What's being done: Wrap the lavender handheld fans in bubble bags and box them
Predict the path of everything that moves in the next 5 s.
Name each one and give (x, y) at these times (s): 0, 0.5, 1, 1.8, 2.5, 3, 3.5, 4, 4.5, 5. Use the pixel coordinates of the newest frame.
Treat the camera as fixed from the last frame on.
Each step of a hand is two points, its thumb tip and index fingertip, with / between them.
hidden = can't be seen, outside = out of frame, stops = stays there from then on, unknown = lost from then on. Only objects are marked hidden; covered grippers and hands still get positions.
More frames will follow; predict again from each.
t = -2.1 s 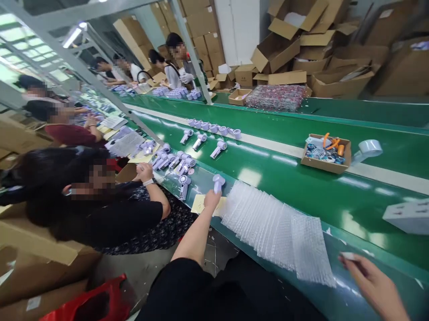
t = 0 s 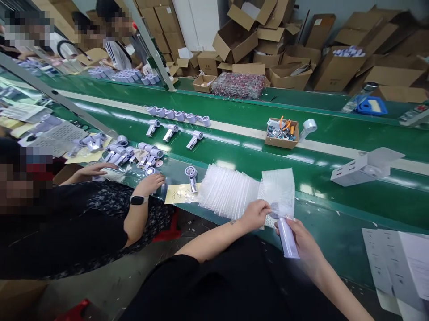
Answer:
lavender handheld fan: (286, 232) (307, 251) (338, 257) (309, 202) (314, 213) hidden hidden hidden hidden hidden
lavender handheld fan: (192, 177) (192, 177) (192, 177) (192, 177) (192, 177) (192, 177) (192, 177) (273, 196) (314, 236) (288, 236)
clear bubble bag: (278, 193) (302, 245) (326, 256) (296, 199) (304, 210) hidden hidden hidden hidden hidden
clear bubble bag: hidden (269, 202) (269, 202) (269, 202) (269, 202) (269, 202) (269, 202) (269, 202) (273, 197) (281, 189)
white product box: hidden hidden hidden (316, 205) (313, 209) (326, 178) (333, 162) stops
left hand: (272, 215)/(274, 217) (296, 238)/(295, 233) (319, 257)/(324, 247) (292, 188)/(286, 185) (308, 230)/(309, 217) (237, 202)/(239, 205) (196, 186)/(193, 188) (262, 211)/(263, 199) (270, 211)/(268, 213) (276, 209)/(277, 210)
right hand: (284, 219)/(288, 220) (318, 250)/(322, 262) (372, 263)/(370, 265) (303, 222)/(308, 215) (304, 222)/(312, 214) unknown

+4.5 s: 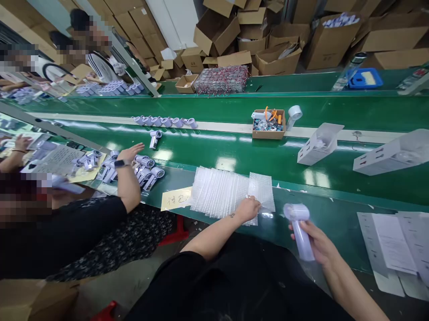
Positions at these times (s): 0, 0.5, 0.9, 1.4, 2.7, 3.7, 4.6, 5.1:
lavender handheld fan: (300, 228) (272, 232) (268, 234) (269, 232) (262, 201) (297, 205) hidden hidden
clear bubble bag: (261, 193) (262, 186) (264, 186) (259, 204) (261, 200) (296, 205) hidden hidden
white product box: hidden hidden hidden hidden (350, 229) (297, 195) (291, 141) (307, 141)
left hand: (259, 207)/(258, 209) (259, 207)/(261, 207) (251, 217)/(256, 215) (260, 217)/(265, 211) (254, 191)/(251, 190) (302, 224)/(310, 209) (252, 223)/(254, 218) (245, 223)/(245, 211)
right hand: (295, 221)/(294, 216) (268, 222)/(268, 214) (265, 223)/(268, 214) (266, 220)/(269, 218) (349, 244)/(353, 252) (296, 217)/(302, 211) (292, 151)/(294, 143) (248, 224)/(248, 207)

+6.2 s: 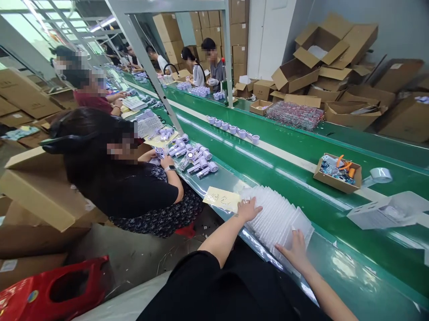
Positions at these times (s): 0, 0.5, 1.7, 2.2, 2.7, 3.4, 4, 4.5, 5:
fanned stack of bubble bags: (275, 220) (279, 214) (289, 224) stops
left hand: (261, 206)/(254, 196) (283, 247)/(284, 231) (293, 250)/(300, 247) unknown
right hand: (278, 243)/(293, 229) (293, 242)/(297, 234) unknown

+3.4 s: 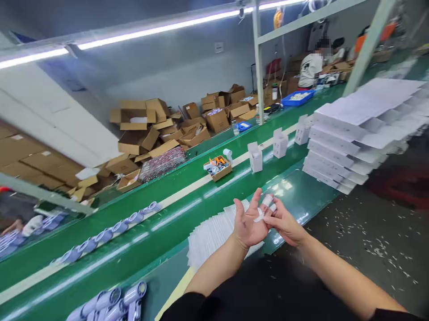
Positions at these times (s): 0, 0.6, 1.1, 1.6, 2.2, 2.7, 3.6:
left hand: (236, 197)/(259, 188) (228, 206)/(251, 192) (270, 235)/(271, 218) (273, 238)/(273, 228) (274, 243)/(273, 233) (275, 250)/(271, 241) (232, 250)/(233, 252)
right hand: (267, 217)/(267, 196) (252, 210)/(252, 197) (250, 211)/(245, 202) (246, 222)/(242, 219) (253, 227)/(246, 228) (252, 232)/(247, 236) (260, 225)/(261, 220)

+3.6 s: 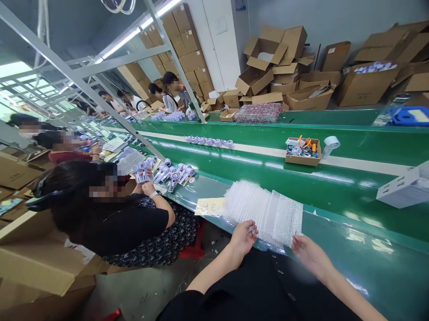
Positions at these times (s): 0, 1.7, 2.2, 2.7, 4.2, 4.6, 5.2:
clear bubble bag: (288, 221) hidden hidden (293, 203) (278, 214) (281, 217) (282, 217)
left hand: (253, 221)/(253, 223) (268, 242)/(266, 249) unknown

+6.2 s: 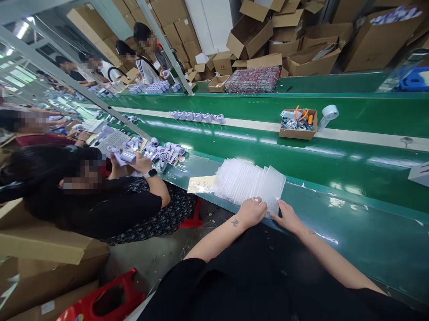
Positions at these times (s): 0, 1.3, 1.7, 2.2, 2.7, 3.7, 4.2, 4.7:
lavender handheld fan: hidden hidden hidden hidden hidden (191, 168) (191, 166) (197, 161)
left hand: (267, 209)/(263, 208) (265, 205)/(266, 202) (237, 200)/(237, 202) (220, 197)/(224, 196) (228, 208)/(232, 205) (238, 211)/(241, 209) (196, 174)/(191, 173) (198, 165)/(201, 168)
right hand: (273, 215)/(275, 200) (261, 214)/(253, 207) (279, 208)/(285, 200) (266, 207)/(270, 201) (268, 217)/(276, 207) (273, 221)/(274, 209) (271, 219)/(275, 208) (270, 200)/(273, 201)

